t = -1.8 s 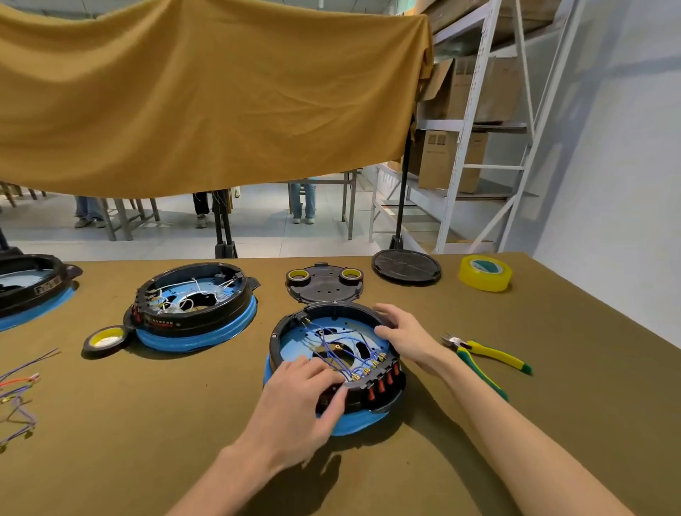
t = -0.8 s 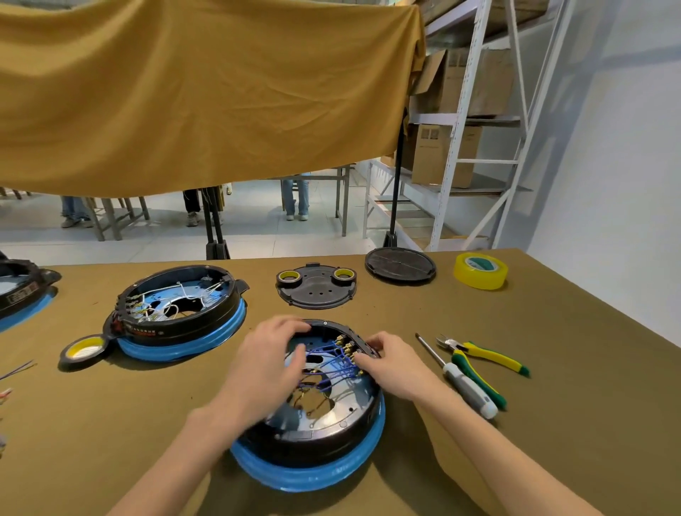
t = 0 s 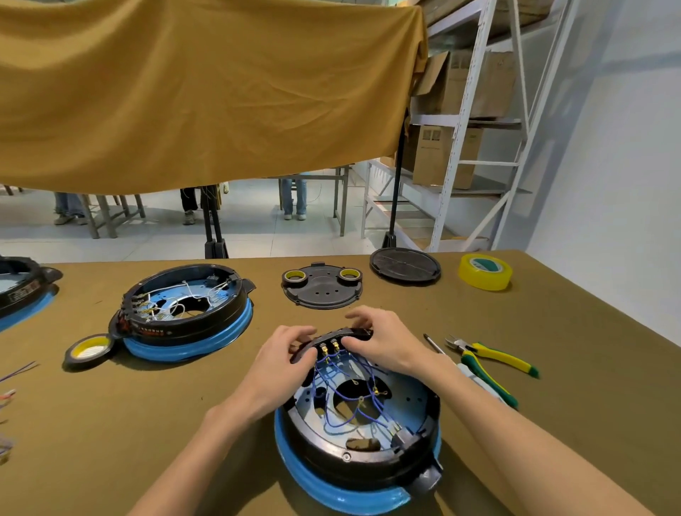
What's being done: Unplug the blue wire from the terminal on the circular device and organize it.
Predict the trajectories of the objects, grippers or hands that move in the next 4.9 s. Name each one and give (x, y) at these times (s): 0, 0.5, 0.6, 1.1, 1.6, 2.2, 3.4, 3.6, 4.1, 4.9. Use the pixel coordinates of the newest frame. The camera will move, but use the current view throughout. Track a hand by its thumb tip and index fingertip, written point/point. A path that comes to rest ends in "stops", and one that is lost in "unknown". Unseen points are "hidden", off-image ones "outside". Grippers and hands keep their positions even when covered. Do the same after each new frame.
round black and blue device with blue wiring: (359, 418) (367, 420) (365, 419) (368, 422) (368, 420) stops
left hand: (317, 346)/(319, 326) (315, 363)/(318, 348) (313, 358)/(314, 336) (308, 363)/(314, 340) (307, 363)/(316, 340) (309, 361)/(318, 339) stops
right hand: (342, 338)/(345, 322) (334, 341)/(341, 351) (331, 341)/(338, 350) (327, 348)/(329, 351) (329, 347)/(329, 350) (331, 344)/(330, 349) (332, 341)/(329, 349) (332, 343)/(328, 350) (333, 343)/(332, 350) (338, 346)/(337, 340)

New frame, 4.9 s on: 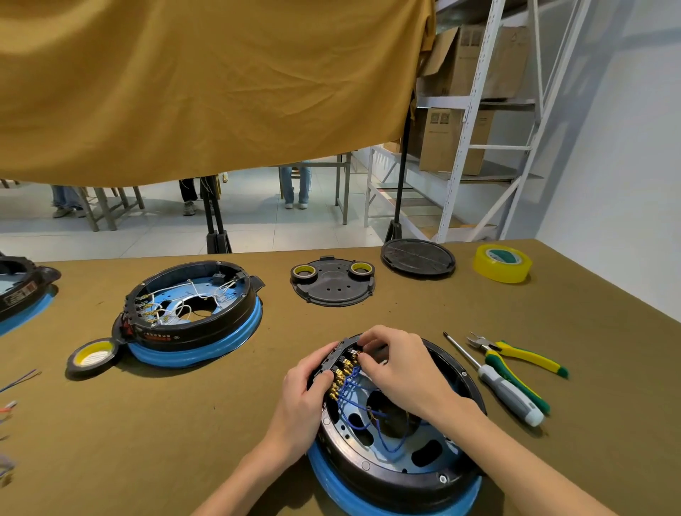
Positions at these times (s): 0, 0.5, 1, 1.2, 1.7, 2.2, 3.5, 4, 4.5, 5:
long blue wire with several brass connectors: hidden hidden hidden hidden hidden hidden hidden hidden (358, 381) (419, 322)
right hand: (358, 350)/(356, 344) (345, 358)/(350, 365) (340, 351)/(345, 358) (341, 353)/(345, 358) (341, 353)/(344, 361) (342, 355)/(346, 365) (333, 364)/(343, 369) (334, 363)/(338, 368) (345, 349)/(347, 352) (391, 287)/(388, 298)

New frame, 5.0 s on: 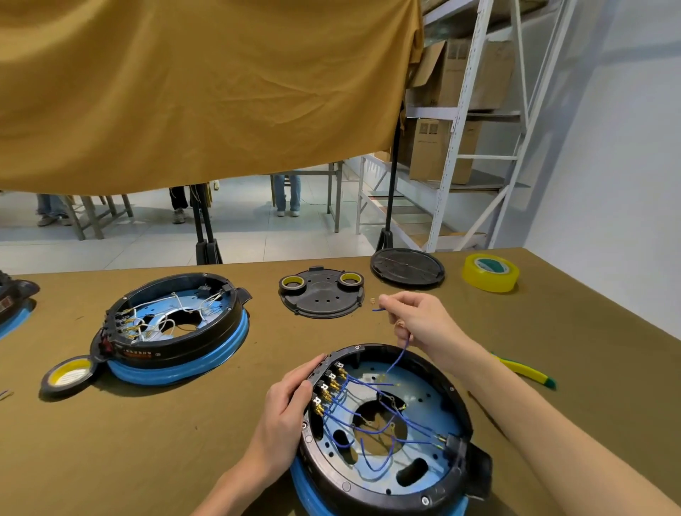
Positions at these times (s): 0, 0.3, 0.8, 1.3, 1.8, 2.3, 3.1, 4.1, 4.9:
long blue wire with several brass connectors: (406, 336) (443, 321) (415, 333) (406, 332) (423, 335) stops
right hand: (379, 300)/(376, 311) (418, 309)/(416, 306) (419, 322)/(422, 311) (421, 332)/(407, 331) (338, 366)/(341, 369) (333, 371)/(335, 373) (336, 371)/(339, 379) (322, 379)/(331, 384) (323, 380)/(328, 386)

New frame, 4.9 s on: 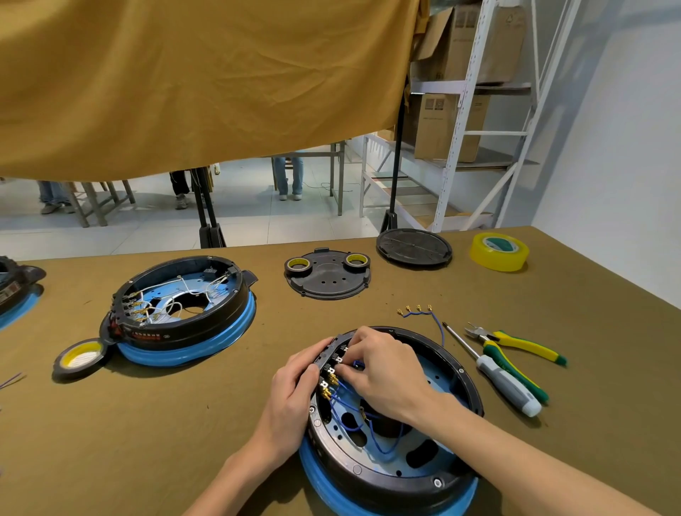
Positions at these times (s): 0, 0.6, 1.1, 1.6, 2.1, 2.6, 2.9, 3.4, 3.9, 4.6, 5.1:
left hand: (320, 359)/(330, 337) (322, 361)/(334, 338) (322, 360)/(335, 338) (323, 361)/(336, 338) (323, 361)/(335, 338) (323, 360)/(333, 338) (337, 360)/(349, 341) (335, 353)/(339, 327) (335, 351)/(340, 327) (336, 351)/(343, 327) (335, 355)/(352, 338)
right hand: (332, 360)/(337, 365) (336, 358)/(339, 364) (338, 360)/(339, 366) (344, 359)/(350, 369) (349, 366)/(346, 369) (352, 372)/(347, 360) (361, 362)/(357, 361) (349, 353)/(351, 358) stops

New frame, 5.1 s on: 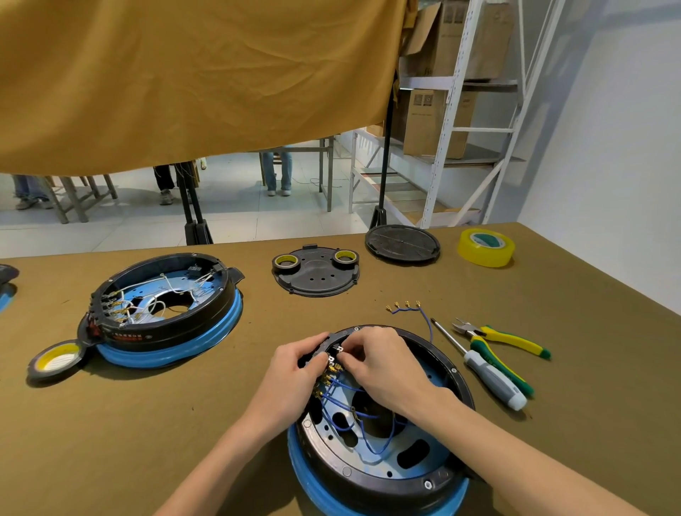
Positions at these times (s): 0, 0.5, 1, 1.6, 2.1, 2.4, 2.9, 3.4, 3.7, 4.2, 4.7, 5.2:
short blue wire with brass connectors: hidden hidden hidden hidden hidden (355, 380) (355, 379) (349, 380) (354, 349) (360, 357) (359, 355) (358, 363)
left hand: (324, 353)/(340, 336) (323, 351)/(332, 327) (321, 353)/(330, 328) (323, 351)/(329, 326) (323, 353)/(329, 328) (323, 353)/(329, 328) (325, 353)/(328, 328) (325, 353)/(329, 326) (341, 341)/(339, 320) (338, 347)/(340, 321) (333, 345)/(334, 326) (339, 353)/(343, 326)
right hand: (336, 348)/(336, 352) (336, 349)/(337, 354) (337, 349)/(341, 355) (338, 350)/(341, 355) (341, 354)/(342, 359) (345, 355)/(346, 365) (345, 358)/(345, 371) (343, 358)/(344, 373) (351, 325)/(345, 334) (345, 340)/(338, 342) (346, 332)/(345, 342) (343, 339)/(337, 351)

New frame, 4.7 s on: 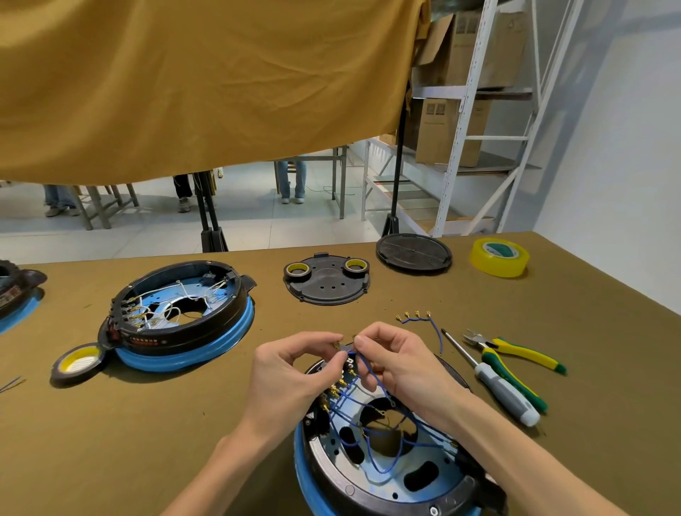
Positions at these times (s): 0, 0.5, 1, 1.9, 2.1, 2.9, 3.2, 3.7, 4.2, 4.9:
round black and blue device with blue wiring: (387, 442) (387, 442) (387, 442) (387, 442) (387, 442) (389, 432) (390, 433) (390, 442) (375, 427) (376, 427)
short blue wire with brass connectors: (366, 365) (365, 373) (370, 373) (363, 381) (363, 384) (417, 324) (419, 326) (425, 330) stops
left hand: (341, 355)/(342, 335) (347, 362)/(350, 336) (353, 362)/(354, 332) (342, 358)/(353, 351) (339, 361)/(351, 358) (323, 354)/(342, 340) (321, 355)/(341, 342) (329, 376)/(329, 343) (305, 366)/(308, 337) (306, 366)/(310, 339)
right hand: (354, 341)/(352, 351) (350, 348)/(345, 360) (355, 344)/(349, 355) (348, 369)/(346, 376) (346, 370)/(343, 375) (415, 318)/(414, 321) (400, 308)/(393, 309) (328, 387)/(335, 395) (310, 376)/(315, 382) (314, 375)/(315, 385)

